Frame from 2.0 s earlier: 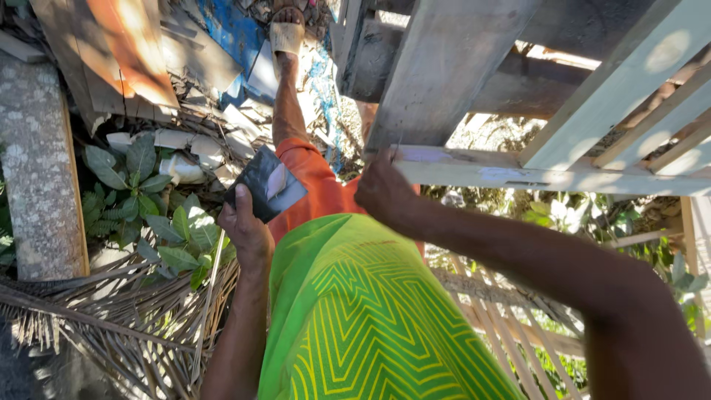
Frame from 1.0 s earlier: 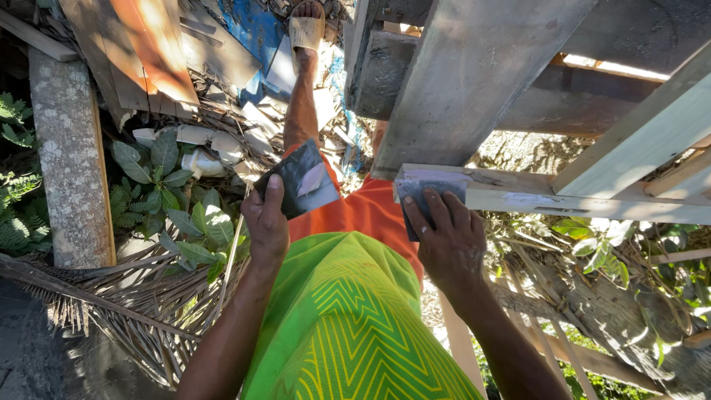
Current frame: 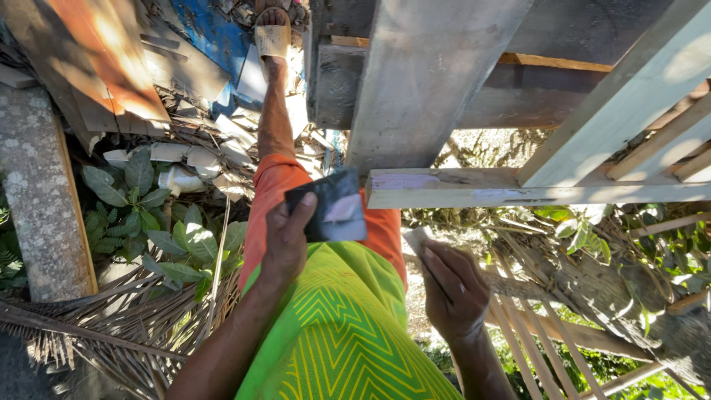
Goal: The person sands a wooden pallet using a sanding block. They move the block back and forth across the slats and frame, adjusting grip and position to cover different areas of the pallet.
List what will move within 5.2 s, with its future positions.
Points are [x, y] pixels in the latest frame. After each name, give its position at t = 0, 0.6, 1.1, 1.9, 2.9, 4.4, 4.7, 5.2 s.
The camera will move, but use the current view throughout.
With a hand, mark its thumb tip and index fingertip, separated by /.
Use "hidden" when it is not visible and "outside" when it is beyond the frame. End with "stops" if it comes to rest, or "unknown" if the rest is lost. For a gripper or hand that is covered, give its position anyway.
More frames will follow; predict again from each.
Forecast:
dark metal putty scraper: [328, 208] [424, 213] [469, 204] [443, 88] [467, 148] [461, 85] [455, 88] [449, 90]
grey metal putty scraper with black grip: [428, 253] [459, 251] [506, 234] [453, 178] [485, 174] [490, 179] [464, 170] [404, 194]
left hand: [310, 197]/[325, 198] [407, 188]/[422, 190] [476, 190]/[460, 182] [428, 91]/[435, 81] [456, 147]/[465, 139] [441, 97]/[453, 78] [434, 101]/[444, 83] [430, 101]/[443, 79]
right hand: [422, 258]/[425, 248] [451, 248]/[453, 240] [487, 262]/[478, 244] [469, 197]/[449, 171] [493, 190]/[485, 171] [505, 190]/[489, 166] [473, 183]/[463, 164] [414, 208]/[407, 178]

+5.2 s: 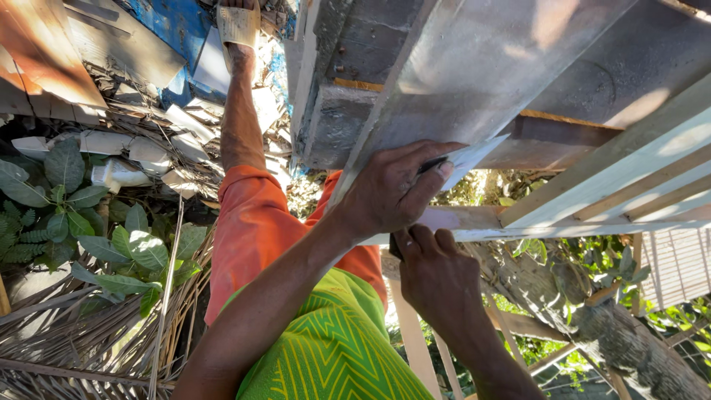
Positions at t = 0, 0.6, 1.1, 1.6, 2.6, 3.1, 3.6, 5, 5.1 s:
dark metal putty scraper: [464, 159] [466, 164] [361, 181] [421, 263] outside outside [625, 129] [481, 372] outside
grey metal putty scraper with black grip: [398, 242] [422, 284] [468, 234] [541, 321] [569, 353] outside outside outside outside
left hand: [444, 169]/[458, 145] [446, 165]/[458, 145] [333, 169]/[353, 164] [400, 244]/[412, 236] outside outside [651, 92]/[630, 97] [436, 369]/[468, 328] outside/[417, 370]
right hand: [407, 258]/[401, 226] [440, 305]/[422, 278] [468, 243]/[451, 218] [551, 338]/[572, 321] [576, 366]/[585, 343] outside outside outside outside

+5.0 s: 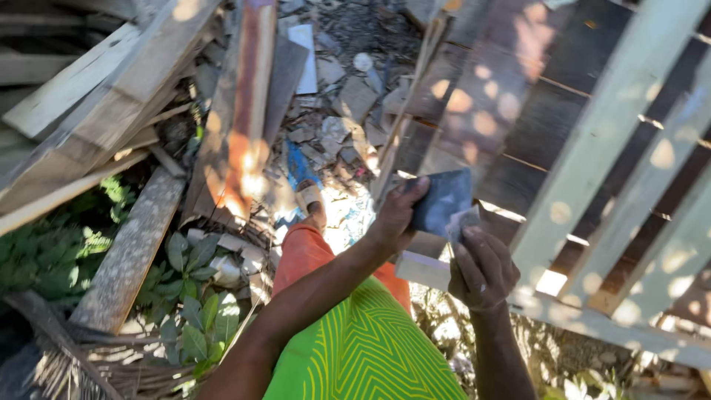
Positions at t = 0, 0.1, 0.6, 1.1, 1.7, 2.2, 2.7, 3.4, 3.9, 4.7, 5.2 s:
dark metal putty scraper: [442, 202] [421, 198] [266, 171] [225, 29] outside outside outside outside outside outside outside
grey metal putty scraper with black grip: [464, 231] [434, 231] [435, 179] [450, 105] outside outside outside outside outside outside outside
left hand: [423, 179]/[435, 182] [404, 172]/[418, 176] [244, 140]/[268, 137] [197, 6]/[215, 7] outside outside outside outside outside outside outside
right hand: [456, 250]/[463, 244] [426, 249]/[432, 240] [438, 189]/[433, 186] [441, 110]/[447, 108] outside outside outside outside outside outside outside

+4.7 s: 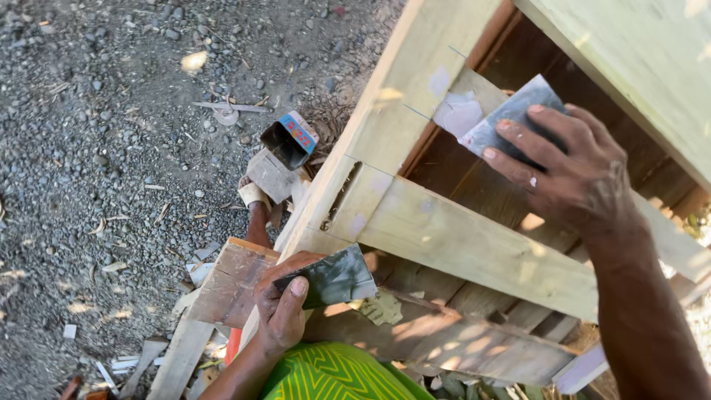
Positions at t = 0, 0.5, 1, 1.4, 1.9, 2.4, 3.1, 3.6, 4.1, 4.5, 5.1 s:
dark metal putty scraper: [331, 279] [334, 276] [332, 276] [332, 275] [333, 274] [333, 276] [326, 263] [296, 225] [420, 319] outside outside
grey metal putty scraper with black grip: [517, 124] [499, 93] [490, 93] [528, 99] [486, 106] [541, 125] [521, 144] [539, 150] outside [444, 399] outside
left hand: [301, 282]/[325, 265] [302, 283]/[323, 264] [303, 281]/[322, 262] [302, 281]/[321, 262] [304, 280]/[324, 263] [303, 282]/[321, 263] [296, 267]/[312, 251] [269, 241]/[263, 227] [415, 319]/[425, 312] outside/[437, 390] outside
right hand: [504, 163]/[488, 153] [498, 131]/[466, 129] [496, 125]/[467, 125] [529, 132]/[500, 117] [492, 142]/[458, 138] [548, 157]/[513, 158] [515, 169]/[494, 167] [515, 185]/[507, 164] outside outside/[452, 397] outside

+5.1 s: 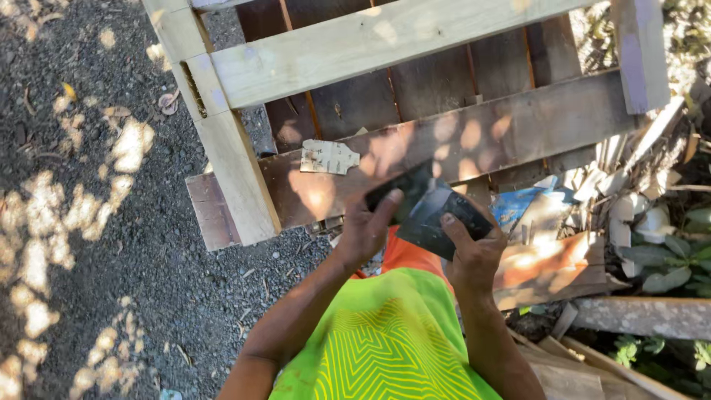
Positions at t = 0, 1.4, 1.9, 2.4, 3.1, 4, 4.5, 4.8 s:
dark metal putty scraper: [402, 189] [369, 225] [361, 229] [350, 189] [394, 202] outside stops
grey metal putty scraper with black grip: [442, 220] [418, 19] [371, 40] [358, 184] [438, 239] outside outside outside
left hand: [398, 194]/[404, 179] [350, 217]/[358, 227] [346, 223]/[355, 223] [334, 184]/[345, 178] [385, 207]/[394, 188] outside outside outside
right hand: [448, 217]/[456, 198] [430, 25]/[408, 18] [386, 41]/[361, 30] [369, 189]/[357, 174] [443, 234]/[449, 222] outside outside outside

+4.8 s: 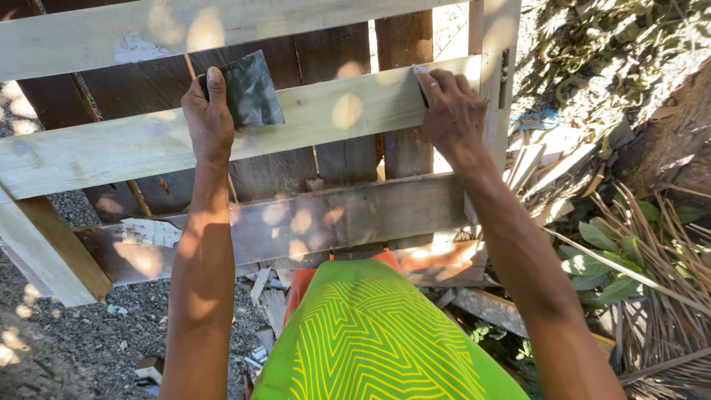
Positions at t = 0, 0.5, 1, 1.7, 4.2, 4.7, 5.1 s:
dark metal putty scraper: [244, 91] [243, 94] [382, 208] [405, 231] hidden hidden hidden
grey metal putty scraper with black grip: [424, 83] [410, 102] [402, 246] [434, 278] [522, 112] [510, 88] [533, 60]
left hand: [214, 69]/[221, 99] [227, 70]/[227, 89] [378, 203]/[383, 191] [397, 239]/[395, 222] unknown
right hand: [432, 102]/[421, 72] [421, 111]/[408, 93] [397, 267]/[395, 253] [441, 275]/[452, 259] [534, 113]/[515, 117] [517, 83]/[509, 83] [545, 52]/[546, 53]

